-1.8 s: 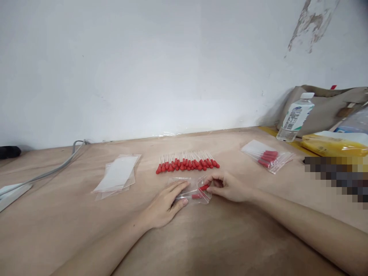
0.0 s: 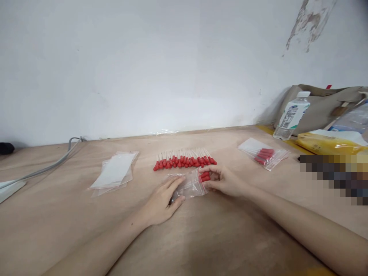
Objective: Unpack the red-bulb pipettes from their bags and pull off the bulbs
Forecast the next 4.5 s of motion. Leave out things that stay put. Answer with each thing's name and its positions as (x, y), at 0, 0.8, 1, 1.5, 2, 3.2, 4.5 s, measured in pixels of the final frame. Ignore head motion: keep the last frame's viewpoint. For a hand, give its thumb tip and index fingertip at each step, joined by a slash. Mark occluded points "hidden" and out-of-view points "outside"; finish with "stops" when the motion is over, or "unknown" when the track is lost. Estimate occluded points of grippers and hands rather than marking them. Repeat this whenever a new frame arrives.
clear zip bag: (189, 186) (184, 197) (182, 197) (177, 198) hidden (116, 171) (113, 172)
clear zip bag: (260, 153) (260, 153) (260, 153) (260, 153) (260, 153) (185, 189) (177, 194)
bunch of red-bulb pipettes: (201, 178) (228, 134) (211, 142) (206, 156) (212, 157) hidden hidden
left hand: (183, 197)/(187, 178) (184, 197)/(196, 189) (189, 209)/(202, 191) (188, 209)/(196, 188) unknown
right hand: (203, 186)/(200, 177) (234, 133)/(232, 129) (213, 146)/(209, 142) (204, 157)/(199, 151) (233, 152)/(237, 145) (192, 187)/(192, 182) (204, 192)/(200, 193)

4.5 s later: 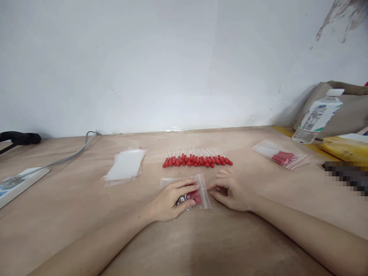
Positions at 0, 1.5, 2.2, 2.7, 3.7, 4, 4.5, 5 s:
bunch of red-bulb pipettes: hidden hidden hidden (190, 185) (194, 185) (205, 175) (201, 142) (197, 152)
left hand: (194, 203)/(202, 188) (190, 191)/(193, 191) (185, 204)/(187, 179) (185, 203)/(186, 181) (185, 202)/(185, 179) (185, 203)/(185, 180) (185, 202)/(186, 183) (185, 204)/(186, 183)
right hand: (214, 192)/(210, 193) (204, 192)/(203, 197) (201, 185)/(196, 186) (198, 193)/(190, 182) (198, 186)/(189, 182) (211, 173)/(208, 172) (204, 144)/(201, 143) (196, 149)/(191, 148)

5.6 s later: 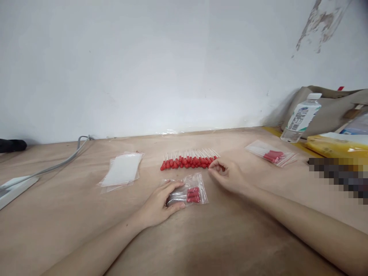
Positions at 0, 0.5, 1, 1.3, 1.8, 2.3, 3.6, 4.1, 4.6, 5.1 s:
bunch of red-bulb pipettes: (187, 196) (188, 197) (194, 194) (199, 188) (222, 145) (215, 157) hidden hidden hidden hidden
red-bulb pipette: hidden hidden hidden hidden (191, 193) (191, 193) (192, 190) (231, 143) (221, 156) (223, 159)
left hand: (184, 204)/(185, 185) (185, 202)/(186, 184) (185, 203)/(187, 185) (185, 204)/(187, 185) (185, 204)/(187, 185) (185, 204)/(187, 186) (185, 209)/(188, 186) (184, 199)/(186, 188) (190, 215)/(198, 192) (182, 197)/(185, 197)
right hand: (210, 169)/(209, 170) (196, 209)/(193, 196) (203, 201)/(198, 194) (202, 190)/(197, 188) (224, 145)/(225, 143) (212, 156)/(208, 155) (200, 192)/(200, 192) (235, 146)/(238, 145) (222, 157)/(224, 157) (245, 150)/(246, 147)

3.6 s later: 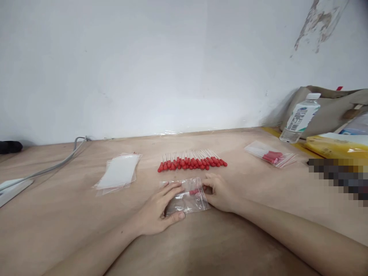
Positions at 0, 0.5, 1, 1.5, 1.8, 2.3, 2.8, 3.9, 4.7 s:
clear zip bag: (186, 197) (183, 194) (180, 196) (180, 195) (178, 197) (175, 201) (135, 166) (119, 172) (119, 172)
clear zip bag: (268, 154) (268, 154) (268, 154) (268, 154) (269, 153) (268, 153) (253, 144) (186, 201) (183, 193)
red-bulb pipette: (190, 192) (230, 144) (220, 157) (222, 160) (222, 160) (222, 160) (222, 160) hidden hidden
left hand: (182, 212)/(186, 188) (181, 201)/(184, 191) (187, 218)/(196, 194) (179, 200)/(183, 199) (172, 187)/(175, 191) (170, 187)/(167, 189) (132, 165)/(130, 163) (125, 155)/(127, 156) (190, 200)/(199, 183)
right hand: (198, 194)/(198, 194) (234, 146)/(237, 146) (221, 158)/(223, 158) (244, 150)/(245, 148) (254, 153)/(261, 152) (259, 151)/(258, 152) (249, 146)/(247, 146) (196, 195)/(191, 185) (211, 195)/(206, 194)

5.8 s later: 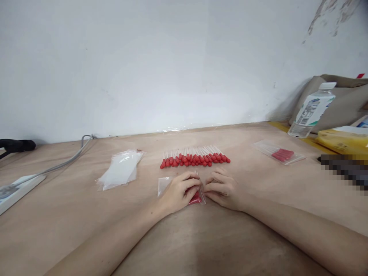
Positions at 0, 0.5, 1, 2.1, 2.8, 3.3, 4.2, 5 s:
bunch of red-bulb pipettes: hidden hidden hidden (186, 181) (187, 181) (190, 182) (193, 181) (217, 155)
left hand: (196, 187)/(205, 186) (195, 187)/(205, 189) (201, 193)/(205, 190) (183, 189)/(184, 176) (184, 196)/(185, 177) (183, 196)/(184, 178) (184, 194)/(185, 179) (183, 193)/(185, 179)
right hand: (206, 191)/(205, 193) (207, 192)/(206, 194) (206, 191)/(204, 194) (205, 186)/(199, 185) (194, 188)/(196, 180) (193, 187)/(195, 179) (200, 181)/(198, 181) (225, 148)/(221, 149)

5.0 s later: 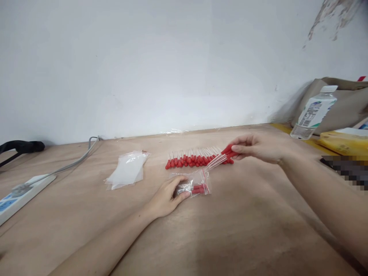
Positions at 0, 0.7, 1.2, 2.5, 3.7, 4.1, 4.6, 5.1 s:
bunch of red-bulb pipettes: (222, 156) (177, 159) (188, 144) hidden hidden hidden hidden hidden
bunch of red-bulb pipettes: (193, 189) (193, 189) (193, 189) (197, 190) (222, 170) (220, 138) (211, 156) (211, 156)
left hand: (189, 192)/(190, 179) (172, 166)/(167, 156) (177, 166)/(174, 156) (198, 192)/(203, 175) (201, 208)/(211, 188) (201, 210)/(212, 188) (202, 212)/(211, 190) (191, 180)/(195, 176)
right hand: (229, 149)/(226, 151) (178, 158)/(176, 158) (188, 146)/(188, 144) (206, 193)/(205, 189) (229, 165)/(227, 163) (228, 141)/(223, 137) (219, 176)/(212, 170) (225, 191)/(217, 186)

